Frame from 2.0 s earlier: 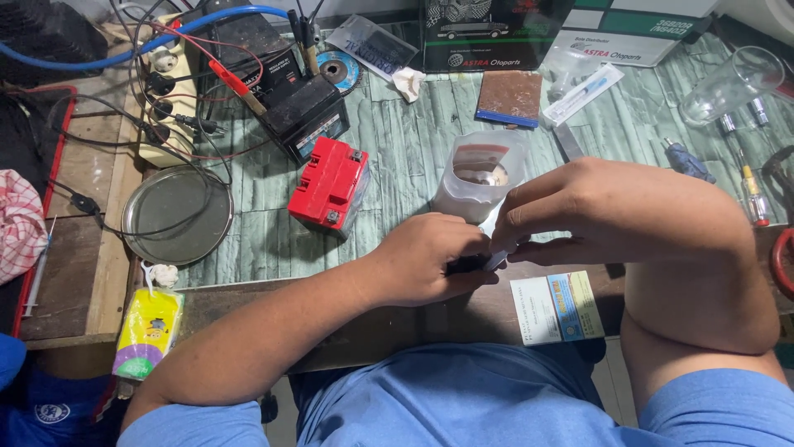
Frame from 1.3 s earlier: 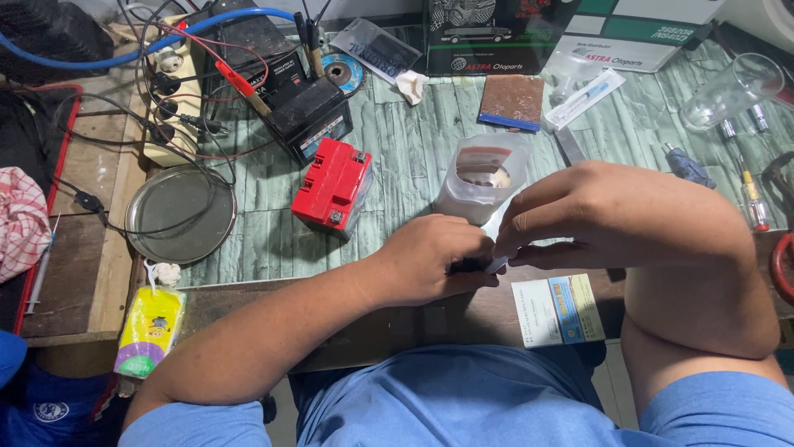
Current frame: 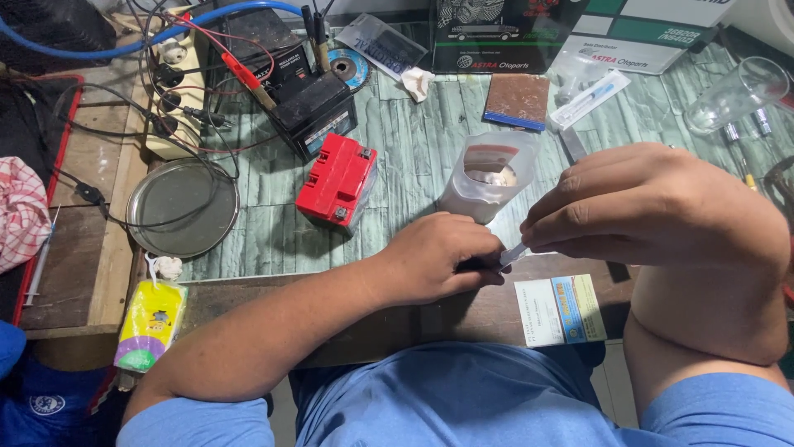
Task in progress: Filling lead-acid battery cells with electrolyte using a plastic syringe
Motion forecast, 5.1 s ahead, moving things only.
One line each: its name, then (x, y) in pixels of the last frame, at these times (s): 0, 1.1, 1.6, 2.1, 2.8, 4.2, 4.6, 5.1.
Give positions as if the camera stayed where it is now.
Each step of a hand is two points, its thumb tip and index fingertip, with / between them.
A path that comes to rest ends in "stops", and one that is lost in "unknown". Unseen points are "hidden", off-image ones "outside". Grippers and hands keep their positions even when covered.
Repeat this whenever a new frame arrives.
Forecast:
clear plastic syringe with blue needle hub: (510, 257) (515, 253) (512, 253) (513, 250) (514, 251) (524, 256) (569, 252) (646, 166)
left hand: (499, 279)/(486, 265) (505, 280)/(490, 266) (503, 279)/(489, 266) (502, 279)/(487, 265) (502, 279)/(486, 267) (503, 282)/(493, 266) (504, 288)/(490, 254) (491, 273)/(461, 252)
right hand: (556, 251)/(533, 242) (560, 244)/(556, 232) (556, 240)/(538, 229) (555, 240)/(542, 227) (560, 239)/(542, 228) (560, 243)/(498, 267) (648, 233)/(541, 253) outside/(674, 145)

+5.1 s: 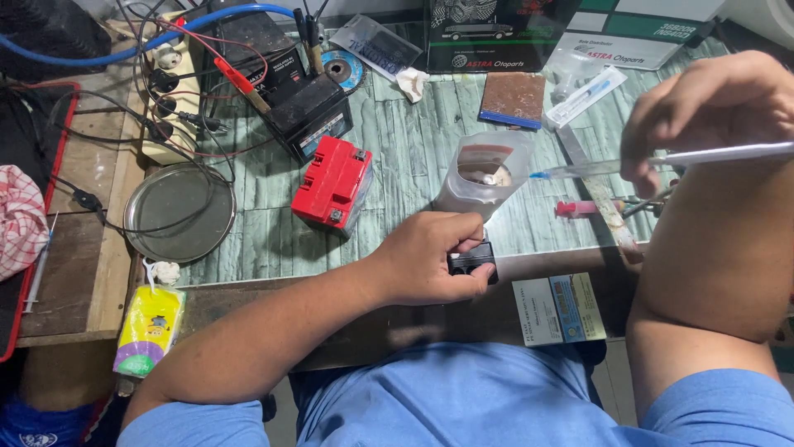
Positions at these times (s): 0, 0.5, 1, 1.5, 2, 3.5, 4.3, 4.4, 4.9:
clear plastic syringe with blue needle hub: (639, 164) (582, 149) (567, 151) (556, 151) (557, 147) (567, 242) (506, 260) stops
left hand: (487, 273)/(457, 252) (486, 272)/(460, 256) (486, 274)/(460, 258) (488, 274)/(460, 258) (487, 273)/(460, 261) (481, 265)/(455, 259) (483, 247)/(463, 259) (482, 251)/(467, 257) (474, 253)/(471, 243)
right hand: (790, 122)/(667, 142) (691, 153)/(597, 131) (647, 162)/(598, 131) (618, 158)/(608, 143) (620, 151)/(605, 137) (611, 247)/(587, 233) (535, 266)/(525, 253) (533, 267)/(526, 255) (544, 263)/(525, 251)

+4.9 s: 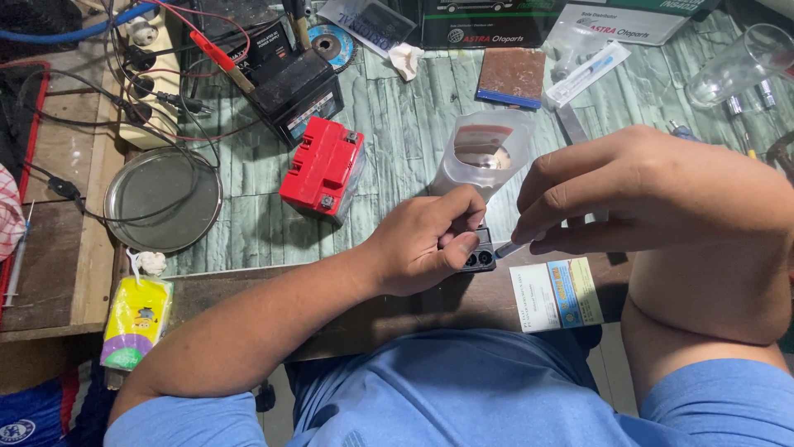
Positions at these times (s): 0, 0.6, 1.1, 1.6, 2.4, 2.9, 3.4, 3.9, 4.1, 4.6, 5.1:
clear plastic syringe with blue needle hub: (509, 248) (498, 251) (492, 254) (495, 253) (502, 249) (507, 251) (498, 242) (493, 241) (495, 239) (501, 233) (518, 240)
left hand: (472, 241)/(469, 230) (462, 237)/(485, 228) (466, 243)/(487, 236) (478, 264)/(487, 241) (493, 257)/(500, 242) (490, 255)/(502, 249) (489, 246)/(489, 248) (491, 246)/(499, 244) (492, 246)/(499, 245) (492, 243)/(515, 232) (491, 241)/(511, 223)
right hand: (546, 251)/(526, 239) (521, 261)/(511, 247) (516, 262)/(497, 256) (512, 260)/(491, 250) (518, 259)/(502, 253) (521, 262)/(505, 255) (515, 253)/(478, 233) (513, 242)/(490, 229) (518, 233)/(492, 218) (537, 220)/(509, 200) (573, 233)/(553, 212)

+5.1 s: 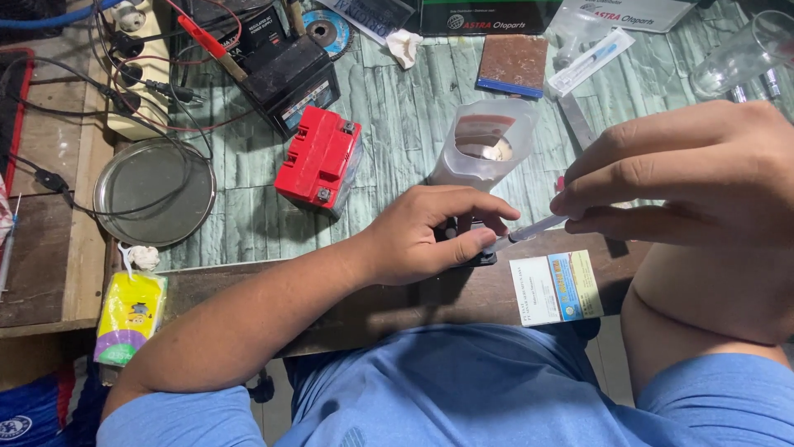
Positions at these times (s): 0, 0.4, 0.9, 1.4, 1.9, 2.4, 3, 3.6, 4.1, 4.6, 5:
clear plastic syringe with blue needle hub: (521, 235) (514, 241) (508, 248) (508, 248) (507, 249) (506, 239) (500, 240) (501, 240) (501, 243) (502, 244) (509, 246)
left hand: (492, 235)/(514, 217) (494, 255)/(509, 236) (494, 258)/(507, 240) (496, 260)/(506, 242) (495, 260)/(502, 248) (498, 254)/(501, 236) (483, 249)/(495, 233) (493, 256)/(493, 241) (496, 265)/(494, 239) (499, 265)/(501, 242) (493, 251)/(505, 246)
right hand: (579, 228)/(558, 206) (568, 240)/(536, 223) (555, 262)/(523, 251) (535, 259)/(510, 247) (523, 261)/(508, 260) (531, 244)/(506, 233) (525, 245)/(502, 231) (518, 252)/(509, 230) (520, 256)/(504, 236) (516, 255)/(504, 236) (517, 255)/(508, 250)

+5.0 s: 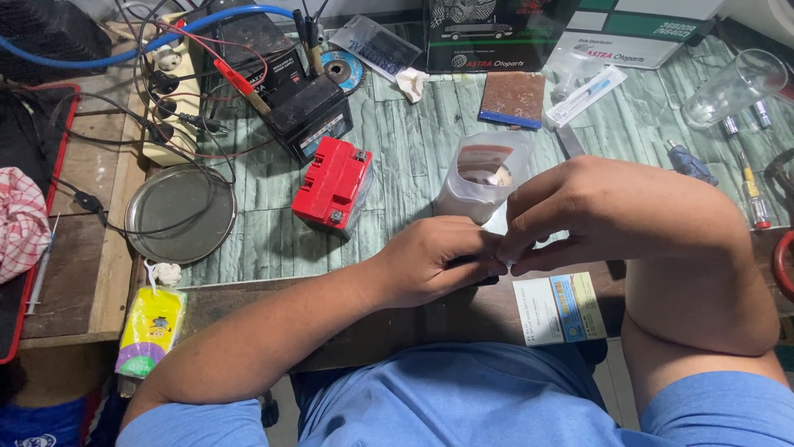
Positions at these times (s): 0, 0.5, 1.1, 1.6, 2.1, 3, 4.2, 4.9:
left hand: (495, 269)/(506, 265) (499, 269)/(507, 259) (503, 272)/(512, 260) (507, 275)/(513, 264) (513, 277)/(519, 268) (514, 275)/(524, 262) (507, 270)/(513, 259) (502, 267)/(511, 250)
right hand: (516, 272)/(508, 268) (519, 275)/(502, 269) (515, 276)/(497, 261) (528, 274)/(507, 265) (526, 278)/(507, 264) (524, 278)/(502, 264) (531, 275)/(507, 255) (553, 253)/(517, 235)

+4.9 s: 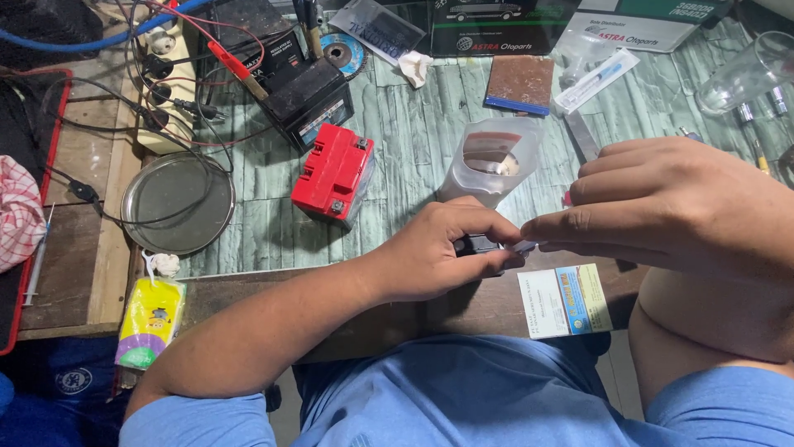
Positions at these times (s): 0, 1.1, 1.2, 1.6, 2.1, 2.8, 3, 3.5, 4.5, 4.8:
clear plastic syringe with blue needle hub: (522, 247) (522, 250) (520, 249) (517, 246) (504, 219) (544, 168) (606, 102) (586, 58) (534, 108) (535, 112)
left hand: (508, 260)/(518, 242) (510, 270)/(520, 248) (507, 272)/(515, 247) (491, 262)/(511, 250) (499, 250)/(499, 242) (491, 223)/(498, 204) (487, 216)/(495, 199) (478, 212)/(482, 211) (481, 230)/(485, 224) (481, 234)/(487, 225)
right hand: (563, 247)/(525, 228) (570, 251)/(537, 233) (571, 248)/(533, 231) (576, 231)/(530, 222) (533, 250)/(492, 164) (544, 198)/(602, 56) (611, 92)/outside (578, 50)/outside (527, 98)/(550, 66) (532, 102)/(563, 66)

